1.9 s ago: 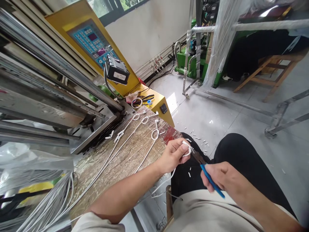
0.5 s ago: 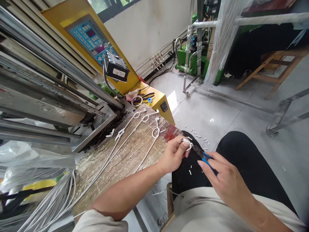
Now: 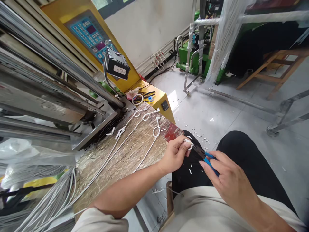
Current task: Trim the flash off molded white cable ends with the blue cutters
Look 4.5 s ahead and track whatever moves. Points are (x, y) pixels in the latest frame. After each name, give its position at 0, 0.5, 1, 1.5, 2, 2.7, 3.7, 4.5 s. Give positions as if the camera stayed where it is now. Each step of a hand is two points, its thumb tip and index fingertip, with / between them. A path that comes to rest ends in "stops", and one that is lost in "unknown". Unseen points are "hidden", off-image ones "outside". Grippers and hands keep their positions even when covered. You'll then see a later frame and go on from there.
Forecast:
blue-handled cutters: (206, 157) (205, 167) (203, 158) (203, 155) (202, 155) (205, 155) (280, 125) (215, 136)
white cable with molded end: (190, 145) (190, 145) (190, 142) (189, 138) (187, 139) (189, 139) (180, 168) (179, 172)
left hand: (190, 142)/(188, 152) (191, 141)/(189, 148) (190, 139)/(190, 146) (193, 139)/(188, 146) (192, 140)/(188, 147) (192, 141)/(189, 149) (195, 147)/(196, 157) (199, 152)/(203, 154)
right hand: (203, 163)/(208, 168) (204, 161)/(207, 185) (199, 162)/(206, 176) (201, 158)/(210, 173) (200, 160)/(209, 173) (202, 160)/(207, 166) (263, 125)/(272, 145) (206, 142)/(204, 147)

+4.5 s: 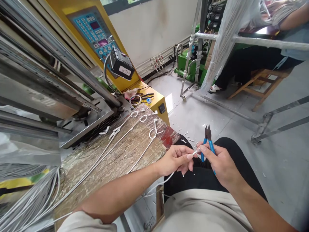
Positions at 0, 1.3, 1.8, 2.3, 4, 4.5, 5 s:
blue-handled cutters: (209, 141) (215, 149) (200, 156) (200, 158) hidden hidden (188, 162)
white cable with molded end: (172, 175) (190, 170) (181, 165) (178, 168) (163, 200) stops
white cable with molded end: (134, 114) (134, 114) (134, 114) (134, 114) (131, 115) (131, 113) (176, 161)
left hand: (194, 155)/(197, 158) (196, 168)/(196, 175) (192, 152)/(187, 160) (190, 156)/(185, 161) (132, 123)/(131, 122) (133, 112)/(135, 112) (178, 160)/(172, 166)
right hand: (200, 147)/(198, 152) (204, 159)/(206, 166) (193, 162)/(193, 166) (196, 163)/(204, 167) unknown

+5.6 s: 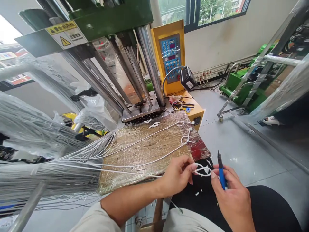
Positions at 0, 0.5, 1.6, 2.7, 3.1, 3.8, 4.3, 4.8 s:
blue-handled cutters: (221, 171) (220, 175) (232, 177) (242, 182) (241, 181) (245, 181) (246, 181) (243, 180)
white cable with molded end: (203, 170) (207, 170) (215, 175) (225, 179) (229, 178) (235, 180) (236, 180) (234, 178)
left hand: (197, 166)/(195, 170) (201, 168)/(196, 174) (206, 170)/(197, 182) (209, 181)/(209, 185) (218, 179)/(215, 187) (220, 184)/(222, 187) (220, 184)/(221, 188) (225, 183)/(220, 180)
right hand: (212, 172)/(212, 172) (210, 175)/(212, 171) (219, 178)/(216, 173) (225, 184)/(223, 177) (224, 182)/(221, 176) (227, 182)/(224, 173) (230, 183)/(225, 174) (229, 181)/(224, 176)

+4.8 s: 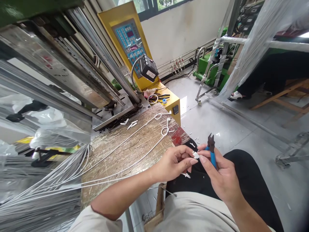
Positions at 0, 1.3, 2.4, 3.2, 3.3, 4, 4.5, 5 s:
blue-handled cutters: (212, 152) (197, 155) (199, 158) (201, 164) (202, 168) (200, 164) (200, 175) (198, 164)
white cable with molded end: (195, 156) (186, 148) (185, 149) (186, 155) (187, 157) (185, 158) (186, 160) (184, 147)
left hand: (197, 161)/(195, 159) (187, 149)/(187, 151) (187, 149)/(187, 150) (192, 160)/(190, 159) (191, 163)/(188, 161) (188, 164)/(185, 160) (189, 165)/(186, 161) (187, 146)/(182, 162)
right hand: (201, 157)/(198, 154) (195, 159)/(201, 165) (197, 161)/(206, 171) (200, 168)/(211, 179) (200, 170)/(210, 185) (199, 170)/(205, 177) (199, 170)/(209, 193) (197, 169)/(204, 180)

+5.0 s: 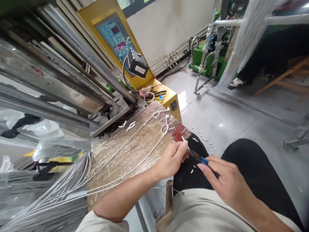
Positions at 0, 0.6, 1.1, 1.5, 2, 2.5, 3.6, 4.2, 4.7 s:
blue-handled cutters: (202, 160) (201, 158) (201, 160) (203, 158) (205, 158) (206, 161) (210, 155) (214, 162) (209, 166)
white cable with molded end: (185, 144) (186, 145) (187, 147) (184, 142) (186, 143) (186, 145) (191, 151) (195, 155) (201, 172)
left hand: (188, 143)/(185, 160) (185, 140)/(185, 158) (186, 144)/(187, 157) (188, 150)/(187, 156) (192, 152)/(187, 157) (194, 154)/(187, 158) (194, 162)/(189, 162) (193, 163)/(189, 165) (193, 155)/(187, 170)
right hand: (201, 166)/(210, 177) (198, 164)/(206, 172) (201, 161)/(205, 176) (201, 162)/(208, 170) (202, 162)/(208, 167) (203, 165)/(211, 174) (209, 158)/(218, 162) (212, 164)/(223, 172) (209, 172)/(219, 181)

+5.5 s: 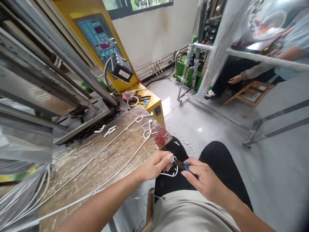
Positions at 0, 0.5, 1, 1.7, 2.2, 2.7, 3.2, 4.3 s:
blue-handled cutters: (185, 166) (189, 171) (192, 165) (187, 165) (187, 163) (186, 163) (189, 170) (189, 164)
white cable with molded end: (176, 170) (179, 183) (182, 170) (178, 175) (180, 175) (179, 174) (184, 174) (181, 168)
left hand: (173, 154)/(169, 169) (177, 153)/(173, 165) (174, 149)/(171, 161) (174, 149)/(171, 161) (173, 148)/(171, 160) (174, 149)/(171, 161) (174, 151)/(171, 162) (176, 150)/(177, 154)
right hand: (185, 170)/(196, 182) (186, 174)/(191, 188) (191, 174)/(191, 174) (186, 170)/(191, 176) (186, 170)/(190, 172) (186, 169)/(189, 172) (186, 170)/(190, 184) (187, 166)/(191, 177)

